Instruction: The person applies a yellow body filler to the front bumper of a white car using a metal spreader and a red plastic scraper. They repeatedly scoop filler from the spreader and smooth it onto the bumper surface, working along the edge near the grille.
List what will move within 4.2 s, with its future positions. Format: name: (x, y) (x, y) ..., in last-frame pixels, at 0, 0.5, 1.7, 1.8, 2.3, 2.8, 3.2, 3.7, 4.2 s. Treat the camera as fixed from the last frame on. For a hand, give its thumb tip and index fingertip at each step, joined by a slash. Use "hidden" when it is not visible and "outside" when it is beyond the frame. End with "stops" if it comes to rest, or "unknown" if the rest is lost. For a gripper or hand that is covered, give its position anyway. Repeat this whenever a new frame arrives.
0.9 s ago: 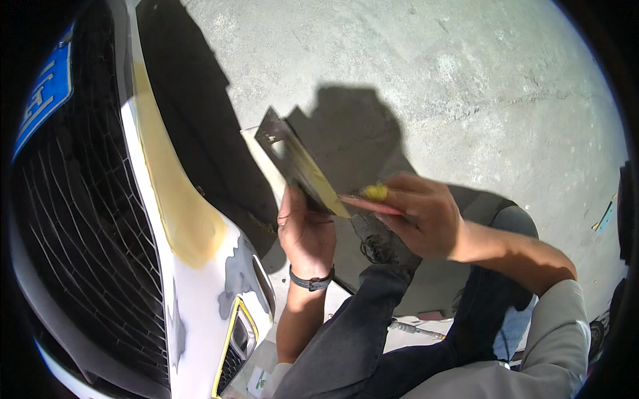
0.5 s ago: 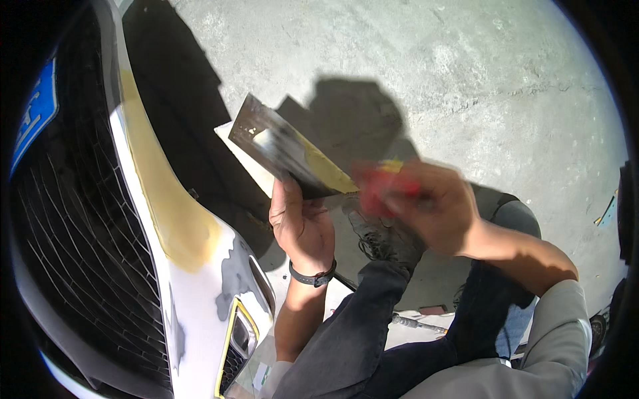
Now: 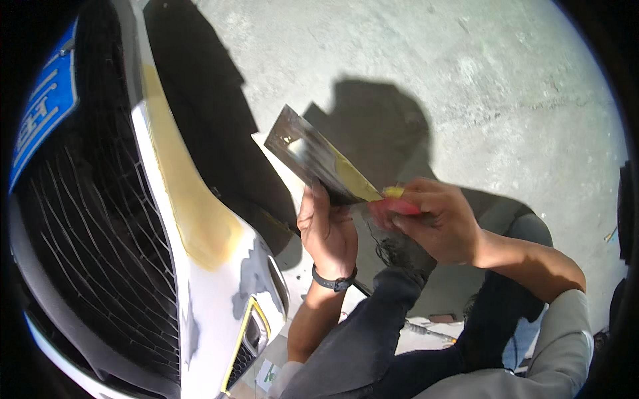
red plastic scraper: (393, 209) (205, 69) (308, 140) (353, 109) (432, 167) (433, 193) (308, 42) (157, 46) (172, 111)
metal spreaders with yellow filler: (315, 163) (325, 198) (327, 214) (325, 202) (375, 179) (337, 163) (329, 165) (338, 183) (339, 182)
left hand: (314, 191)/(320, 174) (320, 222)/(326, 213) (321, 232)/(331, 220) (319, 222)/(328, 210) (357, 208)/(370, 181) (323, 195)/(331, 171) (325, 192)/(334, 171) (333, 204)/(340, 189) (333, 204)/(338, 190)
right hand: (401, 206)/(388, 186) (212, 76)/(207, 61) (320, 141)/(308, 126) (363, 108)/(347, 84) (442, 173)/(438, 100) (430, 218)/(422, 199) (300, 43)/(305, 38) (149, 34)/(162, 42) (164, 117)/(173, 103)

